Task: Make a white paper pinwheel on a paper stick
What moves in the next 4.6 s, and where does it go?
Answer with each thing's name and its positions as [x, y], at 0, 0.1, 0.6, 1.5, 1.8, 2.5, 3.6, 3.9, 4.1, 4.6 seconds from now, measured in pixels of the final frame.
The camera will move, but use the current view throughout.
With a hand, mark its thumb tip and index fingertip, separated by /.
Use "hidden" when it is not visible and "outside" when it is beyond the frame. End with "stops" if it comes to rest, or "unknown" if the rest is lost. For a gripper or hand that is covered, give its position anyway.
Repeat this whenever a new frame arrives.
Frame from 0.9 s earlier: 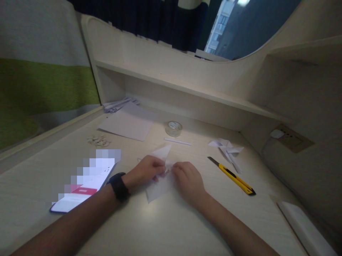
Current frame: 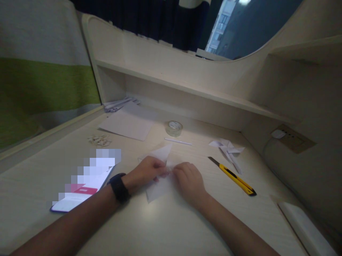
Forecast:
white paper pinwheel sheet: [165, 174] [165, 174] [165, 175] [164, 175] [164, 177] [164, 177] [163, 170] [165, 163] [166, 162] [160, 168]
left hand: [169, 170]/[166, 177] [168, 170]/[167, 175] [169, 168]/[166, 175] [168, 168]/[163, 176] [169, 171]/[163, 178] [169, 172]/[161, 181] [160, 149]/[156, 155] unknown
right hand: [175, 173]/[173, 174] [175, 173]/[173, 174] [175, 173]/[174, 175] [179, 172]/[176, 169] [182, 173]/[176, 172] [180, 174]/[177, 173] [184, 169]/[180, 168] [189, 163]/[187, 162] [189, 163]/[187, 162] [183, 168]/[181, 168]

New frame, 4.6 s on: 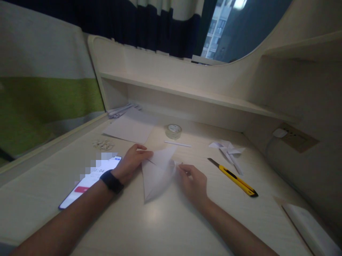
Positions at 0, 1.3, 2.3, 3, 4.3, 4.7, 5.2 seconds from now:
white paper pinwheel sheet: [159, 169] [164, 172] [165, 183] [158, 193] [168, 186] [174, 172] [173, 167]
right hand: [180, 168]/[178, 169] [175, 174]/[173, 176] [182, 174]/[179, 176] [181, 184]/[176, 185] [178, 188]/[168, 183] [185, 175]/[182, 174] [185, 176]/[180, 176]

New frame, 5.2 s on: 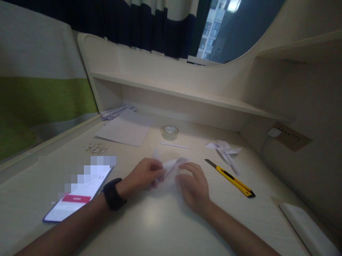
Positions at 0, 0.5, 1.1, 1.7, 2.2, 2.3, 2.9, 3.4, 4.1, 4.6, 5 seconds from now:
left hand: [167, 171]/[163, 178] [169, 174]/[166, 182] [171, 173]/[167, 182] [171, 172]/[165, 183] [171, 172]/[166, 182] [170, 173]/[164, 185] [171, 170]/[166, 179] [169, 171]/[163, 184] [170, 173]/[165, 185] [171, 171]/[166, 185] [174, 174]/[170, 182]

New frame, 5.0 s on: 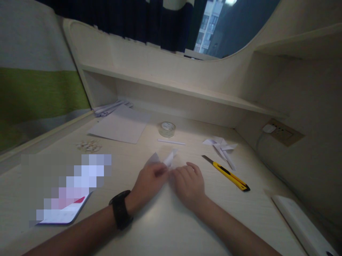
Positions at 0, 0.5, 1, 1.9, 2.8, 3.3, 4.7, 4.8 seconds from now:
white paper pinwheel sheet: [168, 164] [168, 163] [168, 162] [164, 168] [166, 170] [162, 173] [165, 172] [165, 172]
left hand: [171, 170]/[168, 179] [169, 165]/[162, 180] [171, 169]/[169, 176] [156, 156]/[155, 153] [158, 174]/[155, 176] [145, 181]/[154, 178] [163, 170]/[164, 174] [162, 171]/[165, 175]
right hand: [176, 175]/[173, 174] [178, 174]/[173, 174] [178, 171]/[174, 170] [181, 169]/[179, 169] [182, 168]/[179, 169] [182, 170]/[178, 172] [179, 173]/[174, 172] [179, 174]/[173, 172]

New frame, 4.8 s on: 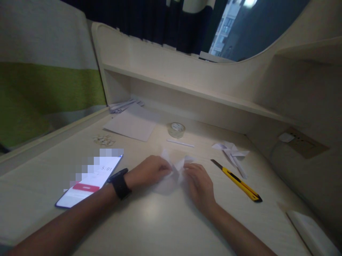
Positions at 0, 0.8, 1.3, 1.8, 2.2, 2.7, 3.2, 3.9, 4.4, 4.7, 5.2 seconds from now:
white paper pinwheel sheet: [175, 172] [175, 174] [176, 175] [176, 175] [176, 175] [176, 175] [177, 176] [178, 174] [178, 170] [179, 170] [180, 164]
left hand: [171, 171]/[173, 175] [171, 174]/[168, 183] [171, 174]/[168, 184] [171, 174]/[169, 183] [171, 174]/[168, 184] [172, 175]/[169, 186] [172, 176]/[170, 187] [174, 174]/[171, 185] [174, 173]/[171, 184] [177, 176]/[173, 187] [177, 170]/[177, 180]
right hand: [189, 175]/[183, 174] [186, 177]/[180, 176] [186, 178]/[181, 177] [186, 179]/[181, 176] [185, 180]/[180, 179] [184, 182]/[179, 180] [185, 183]/[178, 181] [186, 182]/[181, 178] [186, 177]/[184, 177] [187, 178]/[184, 180] [188, 178]/[186, 176]

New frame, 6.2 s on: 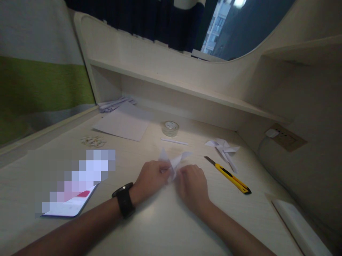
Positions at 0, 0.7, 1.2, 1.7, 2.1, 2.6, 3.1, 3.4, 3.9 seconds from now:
left hand: [169, 171]/[172, 176] [173, 169]/[174, 167] [171, 162]/[174, 167] [170, 162]/[169, 160] [171, 168]/[169, 165] [171, 170]/[170, 168] [172, 170]/[171, 168] [174, 171]/[172, 168] [173, 173]/[174, 171]

